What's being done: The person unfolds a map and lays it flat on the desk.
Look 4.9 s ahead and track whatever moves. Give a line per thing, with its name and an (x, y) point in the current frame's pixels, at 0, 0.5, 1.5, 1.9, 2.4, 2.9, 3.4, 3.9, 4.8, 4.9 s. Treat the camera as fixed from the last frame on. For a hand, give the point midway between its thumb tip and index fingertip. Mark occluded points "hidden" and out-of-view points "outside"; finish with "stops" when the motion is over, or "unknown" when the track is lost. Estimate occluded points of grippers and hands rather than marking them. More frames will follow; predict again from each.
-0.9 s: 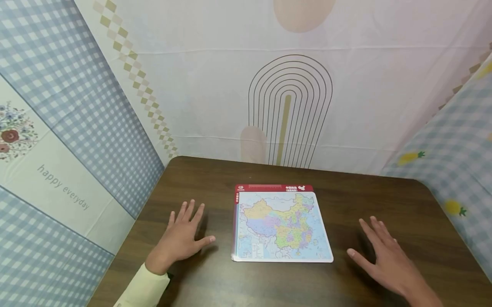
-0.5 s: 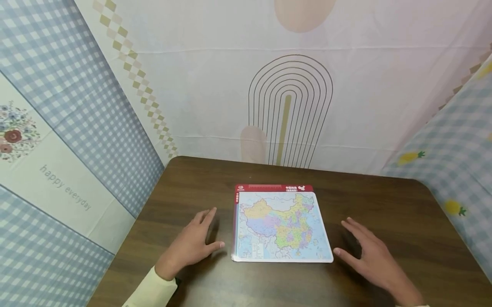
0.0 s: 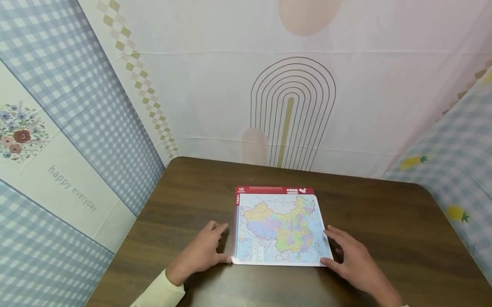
folded map of China with red border: (281, 227) (281, 226) (281, 226) (280, 226) (277, 224) (273, 225) stops
left hand: (232, 241) (240, 248) (242, 255) (240, 255) (245, 263) (253, 271) (250, 265) (230, 216) (229, 207) (229, 207)
right hand: (324, 245) (319, 250) (317, 255) (317, 251) (320, 239) (321, 228) (316, 227) (279, 250) (262, 265) (262, 265)

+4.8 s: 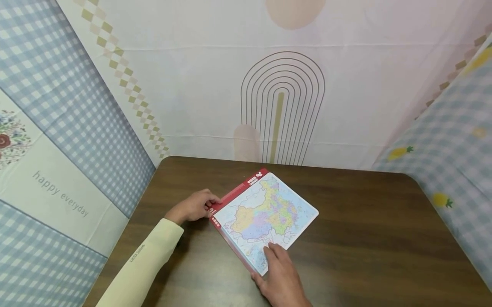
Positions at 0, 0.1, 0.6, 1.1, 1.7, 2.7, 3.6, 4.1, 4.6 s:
left hand: (219, 208) (219, 209) (219, 209) (218, 218) (222, 236) (229, 247) stops
right hand: (260, 262) (260, 261) (261, 261) (270, 260) (288, 253) (294, 249) (252, 246) (245, 246) (243, 246)

